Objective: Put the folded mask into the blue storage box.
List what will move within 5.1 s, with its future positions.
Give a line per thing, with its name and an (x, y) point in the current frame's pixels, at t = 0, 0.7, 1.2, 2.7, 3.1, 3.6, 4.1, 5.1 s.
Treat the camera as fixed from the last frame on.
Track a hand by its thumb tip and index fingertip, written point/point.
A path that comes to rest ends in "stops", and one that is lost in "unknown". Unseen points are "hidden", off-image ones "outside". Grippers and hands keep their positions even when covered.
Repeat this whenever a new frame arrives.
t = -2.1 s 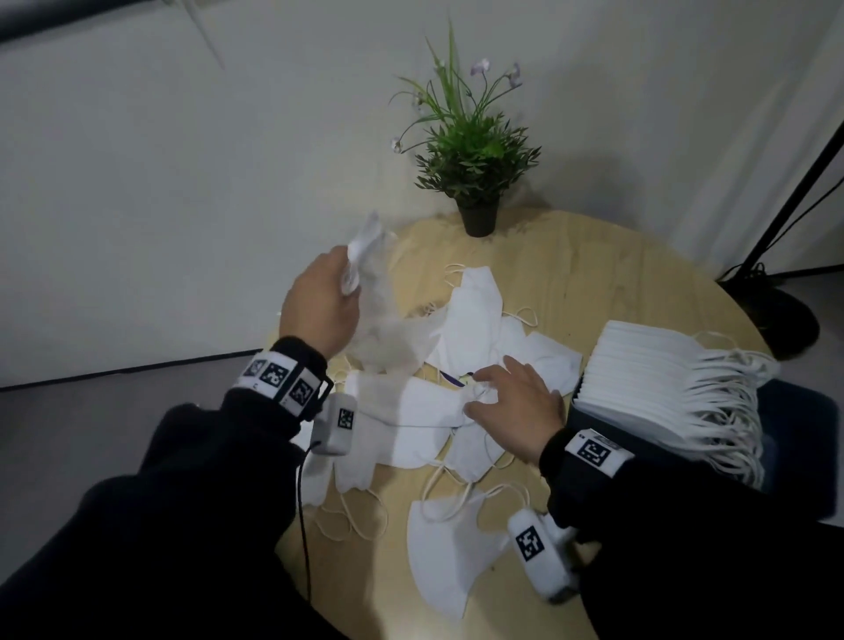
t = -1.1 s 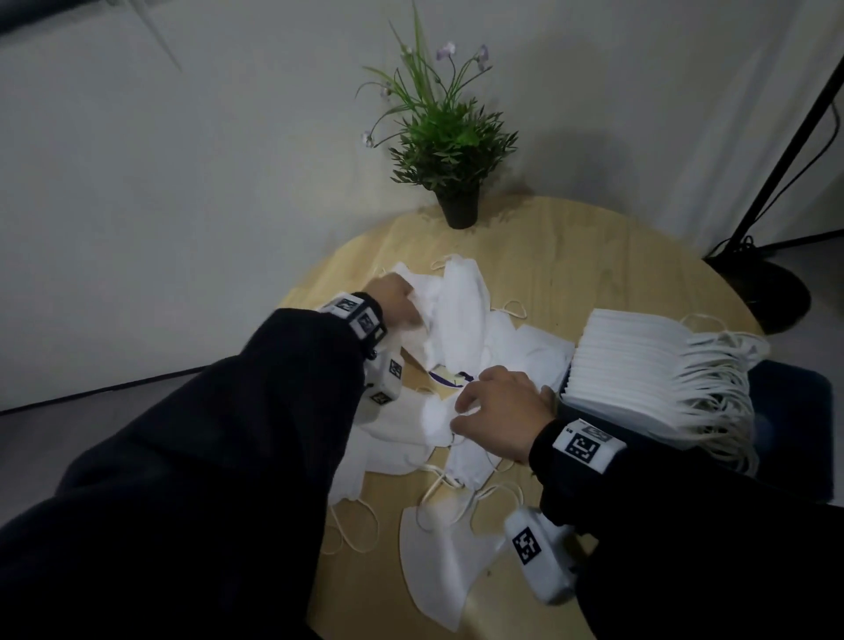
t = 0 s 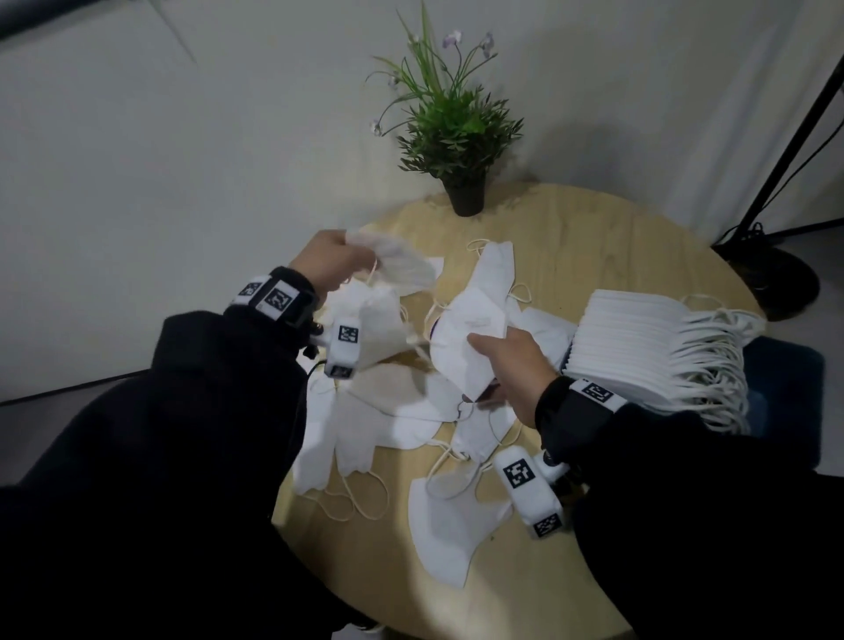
bunch of folded white KN95 masks: (467, 343) (485, 319) (457, 349) (480, 336) (484, 323) (477, 357) (452, 371) (446, 379)
folded white KN95 mask: (393, 261) (375, 307) (378, 295) hidden hidden hidden hidden hidden
folded white KN95 mask: (409, 412) (409, 412) (409, 412) (426, 394) (374, 353) (430, 358) hidden hidden
left hand: (372, 267)/(378, 262) (368, 289)/(370, 284) (354, 284)/(351, 283) (417, 413)/(436, 384) (368, 344)/(376, 321) (417, 341)/(417, 335) (441, 370)/(416, 334) (412, 377)/(425, 357)
right hand: (469, 334)/(466, 336) (499, 325)/(489, 309) (470, 344)/(465, 347) (503, 327)/(483, 332) (503, 326)/(492, 333) (499, 334)/(507, 327) (448, 345)/(442, 360) (439, 391)/(450, 392)

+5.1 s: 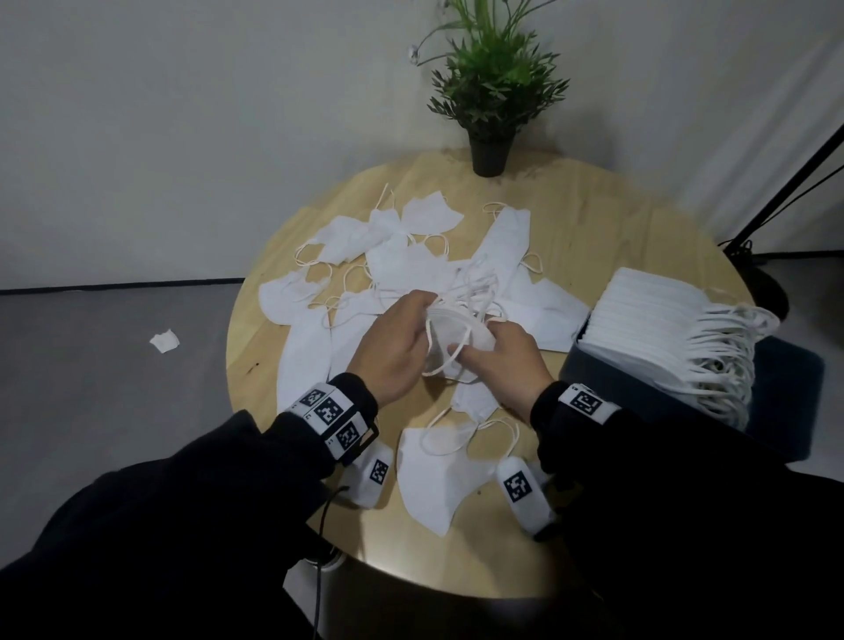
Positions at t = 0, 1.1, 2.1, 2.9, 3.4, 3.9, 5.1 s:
blue storage box of masks: (692, 369) (692, 369) (658, 373) (611, 396) (628, 391) (633, 377) (642, 368)
bunch of folded white KN95 masks: (456, 333) (445, 343) (508, 288) (625, 343) (616, 356) (613, 355) (607, 369)
left hand: (421, 325)/(436, 308) (408, 339)/(415, 321) (472, 318)/(475, 307) (554, 332)/(576, 320) (553, 348)/(572, 331) (553, 358)/(575, 345) (562, 380)/(582, 387)
right hand: (448, 343)/(456, 347) (469, 340)/(469, 330) (649, 383)/(649, 403) (579, 411)/(596, 391) (621, 412)/(624, 360) (647, 392)/(645, 370) (727, 358)/(716, 342)

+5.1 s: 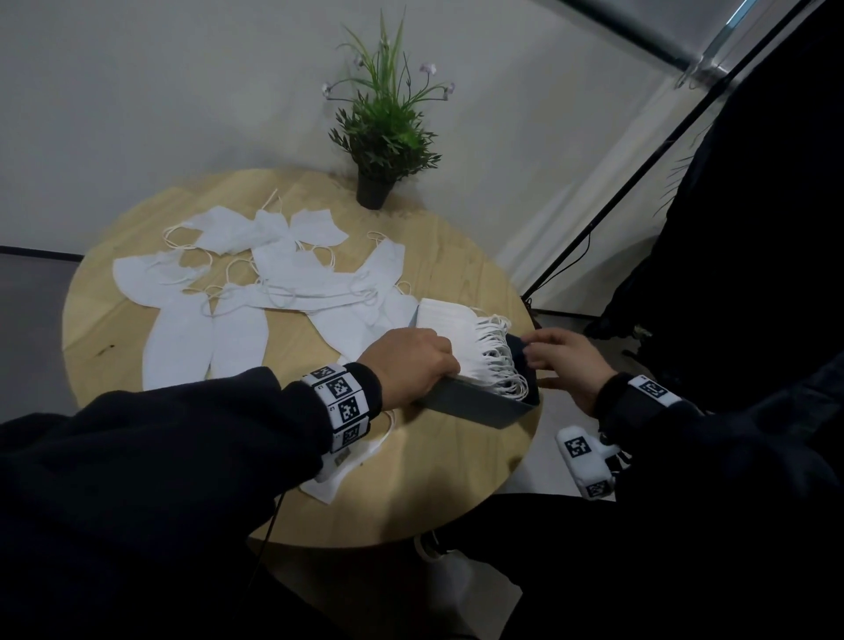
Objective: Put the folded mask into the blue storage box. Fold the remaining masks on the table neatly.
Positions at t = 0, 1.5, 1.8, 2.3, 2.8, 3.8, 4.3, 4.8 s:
blue storage box of masks: (477, 369) (455, 376) (454, 375) (461, 376) (458, 373) (453, 366) (485, 355) (485, 355)
left hand: (435, 368)/(446, 375) (415, 338)/(406, 351) (416, 343)/(405, 353) (455, 395)/(441, 316) (434, 385)/(433, 305) (416, 299)/(421, 331) (415, 293)/(411, 316) (362, 383)/(349, 375)
right hand: (528, 358)/(523, 348) (469, 331)/(454, 358) (472, 325)/(454, 349) (480, 319)/(445, 340) (485, 318)/(447, 338) (480, 309)/(451, 333) (527, 316)/(508, 346) (415, 381)/(404, 389)

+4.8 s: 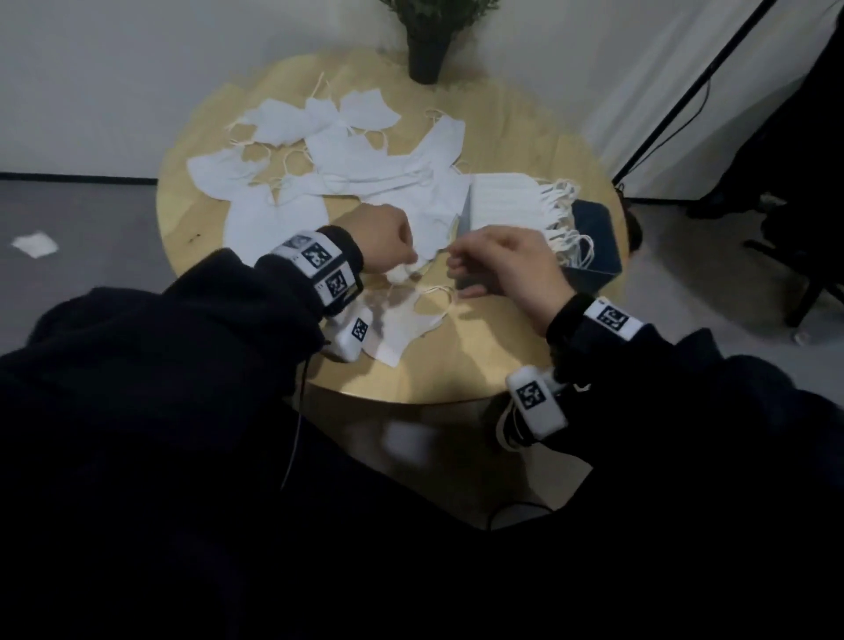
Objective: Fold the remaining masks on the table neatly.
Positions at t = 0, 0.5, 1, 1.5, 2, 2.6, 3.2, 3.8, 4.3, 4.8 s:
curved white mask: (396, 327) (379, 307) (366, 288) stops
long white KF94 mask: (251, 224) (251, 224) (251, 224) (246, 200) (315, 152) (377, 165) (367, 149) (397, 232) (386, 228) (404, 228)
long white KF94 mask: hidden (389, 218) (389, 218) (402, 213) (411, 148) (405, 212) (416, 181) hidden hidden hidden
left hand: (418, 255)/(405, 249) (366, 299)/(352, 294) (298, 202)/(279, 201) (267, 246)/(228, 199) (296, 146)/(298, 125) (372, 186)/(378, 172) (349, 152)/(361, 152) (388, 245)/(387, 242) (358, 243)/(355, 199) (353, 244)/(351, 218)
right hand: (468, 243)/(458, 253) (403, 297)/(406, 290) (410, 214)/(401, 202) (406, 233)/(409, 187) (413, 172)/(412, 157) (388, 184)/(387, 192) (408, 199)/(405, 184) (398, 235)/(388, 228) (423, 246)/(410, 235) (451, 239)/(439, 231)

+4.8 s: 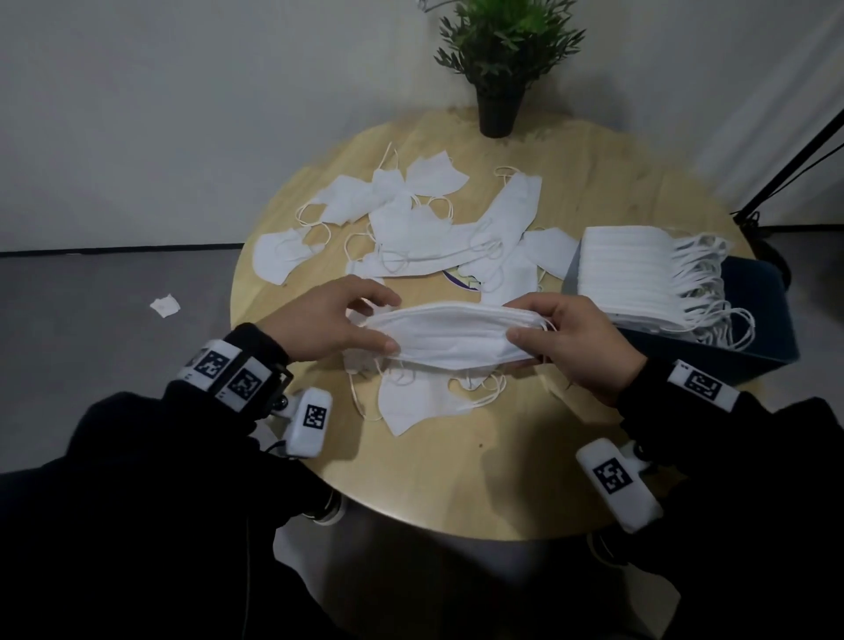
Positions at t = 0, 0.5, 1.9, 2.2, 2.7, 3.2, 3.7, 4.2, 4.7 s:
curved white mask: (414, 397) (414, 397) (414, 397) (414, 397) (417, 375) (369, 376) (365, 360) hidden hidden
long white KF94 mask: (451, 337) (468, 340) (488, 345) (490, 350) (508, 423) (497, 424) (502, 417) (483, 418) (483, 418)
long white KF94 mask: hidden hidden hidden hidden (488, 337) (488, 337) (488, 337) (482, 338) (463, 335)
left hand: (398, 346)/(398, 313) (383, 346)/(377, 340) (359, 308)/(363, 310) (351, 286)/(350, 288) (388, 376)/(401, 377) (389, 334)/(386, 333) (477, 460)/(482, 410) (477, 355)/(462, 307) (439, 332)/(433, 314)
right hand: (514, 334)/(500, 325) (533, 343)/(515, 334) (552, 359)/(527, 338) (557, 371)/(554, 373) (599, 420)/(604, 433) (581, 403)/(614, 408) (577, 405)/(604, 387) (488, 330)/(501, 311) (510, 331)/(488, 301)

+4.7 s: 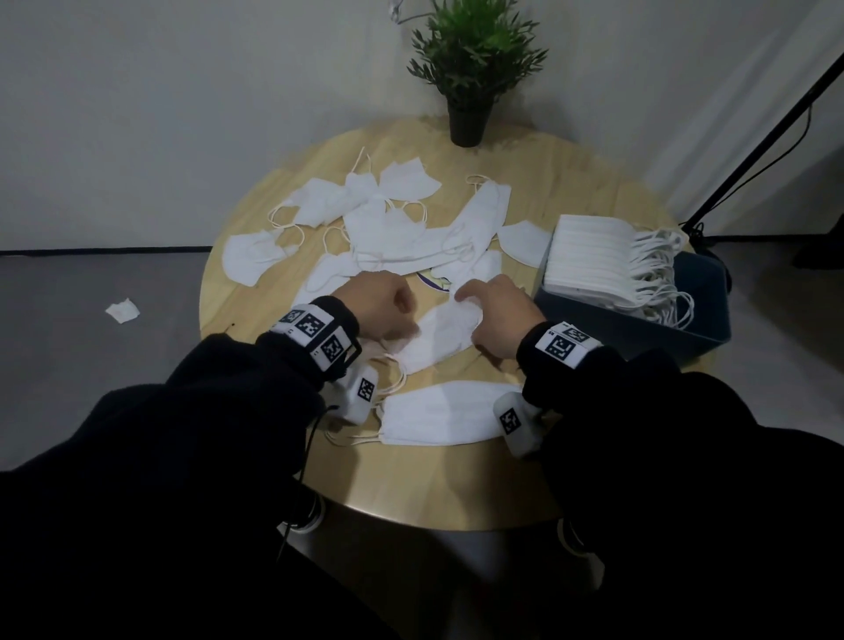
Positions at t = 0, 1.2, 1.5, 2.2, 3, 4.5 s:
long white KF94 mask: (438, 334) (417, 225) (387, 205) (433, 326) (424, 333) (458, 410)
left hand: (414, 332)/(408, 314) (431, 253)/(436, 253) (390, 227)/(396, 221) (416, 338)/(408, 329) (375, 357)/(360, 349) (431, 454)/(455, 393)
right hand: (482, 331)/(461, 302) (476, 263)/(466, 261) (487, 264)/(483, 262) (507, 249)/(497, 255) (569, 272)/(583, 294) (497, 446)/(470, 364)

